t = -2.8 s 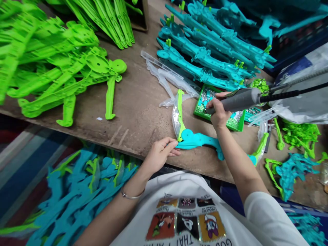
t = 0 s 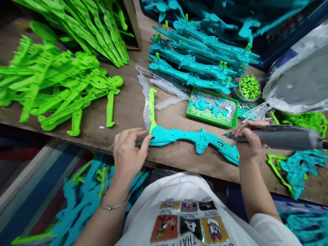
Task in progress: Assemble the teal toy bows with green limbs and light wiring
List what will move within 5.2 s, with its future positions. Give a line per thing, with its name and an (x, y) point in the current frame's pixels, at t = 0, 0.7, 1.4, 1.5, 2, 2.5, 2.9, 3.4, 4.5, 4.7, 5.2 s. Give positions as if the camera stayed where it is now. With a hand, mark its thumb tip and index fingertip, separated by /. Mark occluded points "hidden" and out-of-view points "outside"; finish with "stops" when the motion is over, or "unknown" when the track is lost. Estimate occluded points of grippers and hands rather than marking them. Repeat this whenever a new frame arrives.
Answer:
teal toy bow with green limbs: (201, 139) (208, 137) (205, 139) (205, 140) (207, 140) (206, 140) (206, 140) (204, 142) (201, 137) stops
gray electric screwdriver: (279, 137) (284, 125) (284, 124) (284, 124) (284, 123) (286, 121) (282, 120) (279, 116) (262, 109) (265, 109) (264, 132)
left hand: (151, 137)/(148, 135) (202, 106)/(203, 104) (223, 140)/(217, 140) (222, 139)/(216, 140) (223, 139)/(216, 139) (222, 141)/(217, 140) (223, 139)/(215, 141) (221, 145)/(216, 143) (207, 144)/(215, 141) (208, 147)/(217, 141) (209, 149)/(221, 142)
right hand: (247, 130)/(249, 126) (254, 121)/(257, 117) (254, 121)/(252, 118) (254, 122)/(252, 119) (254, 122)/(250, 122) (256, 119)/(257, 115) (254, 118)/(254, 115) (254, 113)/(253, 112) (240, 108)/(243, 107) (244, 108)/(245, 106) (235, 133)/(238, 126)

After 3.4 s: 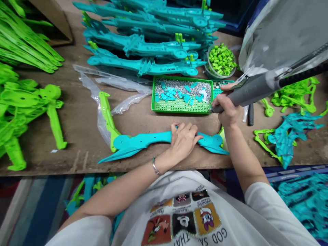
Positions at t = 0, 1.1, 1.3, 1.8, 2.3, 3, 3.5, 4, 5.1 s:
teal toy bow with green limbs: (178, 138) (174, 134) stops
gray electric screwdriver: (249, 91) (230, 86) (232, 86) (228, 117) (216, 116) (231, 87) (227, 117) (213, 119) (262, 95)
left hand: (201, 136)/(195, 135) (185, 138)/(193, 133) (187, 141)/(195, 133) (189, 142)/(199, 133) (190, 141)/(198, 132) (185, 142)/(197, 131) (188, 142)/(198, 131) (188, 141)/(197, 130) (185, 141)/(197, 131)
right hand: (219, 94)/(222, 91) (205, 90)/(211, 88) (208, 89)/(212, 86) (198, 124)/(202, 115) (189, 130)/(192, 122) (206, 91)/(210, 89) (195, 123)/(198, 114) (183, 133)/(189, 125) (223, 98)/(224, 96)

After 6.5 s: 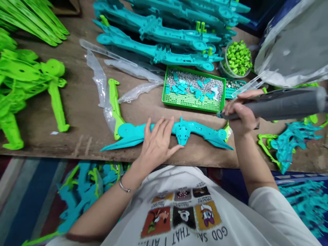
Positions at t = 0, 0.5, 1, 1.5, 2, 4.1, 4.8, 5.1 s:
gray electric screwdriver: (277, 106) (248, 89) (248, 87) (225, 112) hidden (218, 121) (219, 79) (219, 78)
left hand: (183, 144)/(175, 118) (188, 143)/(181, 120) (189, 144)/(180, 120) (190, 144)/(180, 121) (188, 143)/(180, 122) (189, 143)/(181, 121) (164, 138)/(151, 122) (163, 137)/(152, 122)
right hand: (238, 106)/(241, 99) (222, 87)/(226, 84) (223, 85)/(226, 82) (193, 116)/(196, 112) unknown

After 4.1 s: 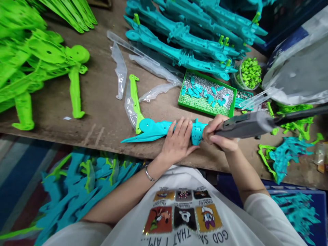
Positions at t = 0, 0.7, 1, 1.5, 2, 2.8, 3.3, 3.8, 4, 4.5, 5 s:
teal toy bow with green limbs: (197, 131) (197, 130) (196, 130) (192, 133) (194, 131) (193, 131) (182, 131) (184, 132) (189, 132) (195, 133) (206, 132)
gray electric screwdriver: (243, 126) (241, 89) (242, 88) (207, 114) (216, 101) (220, 80) (176, 109) (193, 96) (200, 91) (268, 110) (268, 110)
left hand: (197, 144)/(193, 121) (175, 136)/(167, 119) (174, 135)/(167, 119) (173, 134)/(167, 120) (172, 134)/(167, 120) (166, 137)/(146, 120) (165, 137)/(139, 121) (165, 137)/(130, 122) (162, 140)/(127, 123) (141, 143)/(143, 133) (136, 137)/(140, 120)
right hand: (210, 139)/(210, 130) (216, 88)/(219, 87) (218, 86)/(221, 84) (183, 117)/(188, 110) (189, 106)/(194, 101) (199, 80)/(203, 79) (162, 118)/(169, 120) unknown

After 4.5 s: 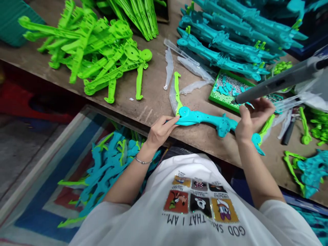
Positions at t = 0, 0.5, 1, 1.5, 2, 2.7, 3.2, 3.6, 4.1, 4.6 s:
teal toy bow with green limbs: (222, 124) (239, 119) (246, 114) (240, 114) (231, 114) (240, 115) (237, 118) (237, 122) (230, 128) (238, 118)
left hand: (176, 126)/(179, 117) (184, 114)/(187, 102) (184, 105)/(187, 93) (179, 104)/(186, 90) unknown
right hand: (239, 107)/(258, 93) (199, 116)/(197, 110) (220, 126)/(221, 120) (270, 136)/(275, 128) (269, 137)/(271, 132) (254, 124)/(252, 117) (248, 123)/(247, 119) (253, 130)/(257, 124) (228, 145)/(228, 146) (240, 140)/(241, 140)

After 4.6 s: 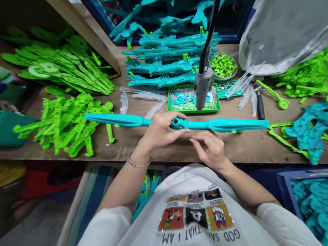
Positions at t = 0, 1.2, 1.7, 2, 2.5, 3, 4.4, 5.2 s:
teal toy bow with green limbs: (179, 124) (186, 141) (188, 140) (188, 140) (189, 140) (190, 140) (188, 138) (189, 143)
gray electric screwdriver: (203, 87) (203, 87) (203, 87) (203, 87) (205, 101) (205, 110) (214, 116) (211, 131)
left hand: (191, 131)/(187, 120) (191, 145)/(192, 138) (196, 149)/(188, 130) (195, 149)/(187, 130) (197, 149)/(190, 131) (197, 147)/(190, 130) (199, 150)/(199, 134) (195, 151)/(196, 131)
right hand: (194, 141)/(192, 141) (194, 156)/(192, 156) (210, 146)/(209, 146) (201, 120)/(212, 98) (195, 118)/(192, 106) (207, 123)/(192, 115) (190, 124)/(195, 119) (187, 141)/(189, 138)

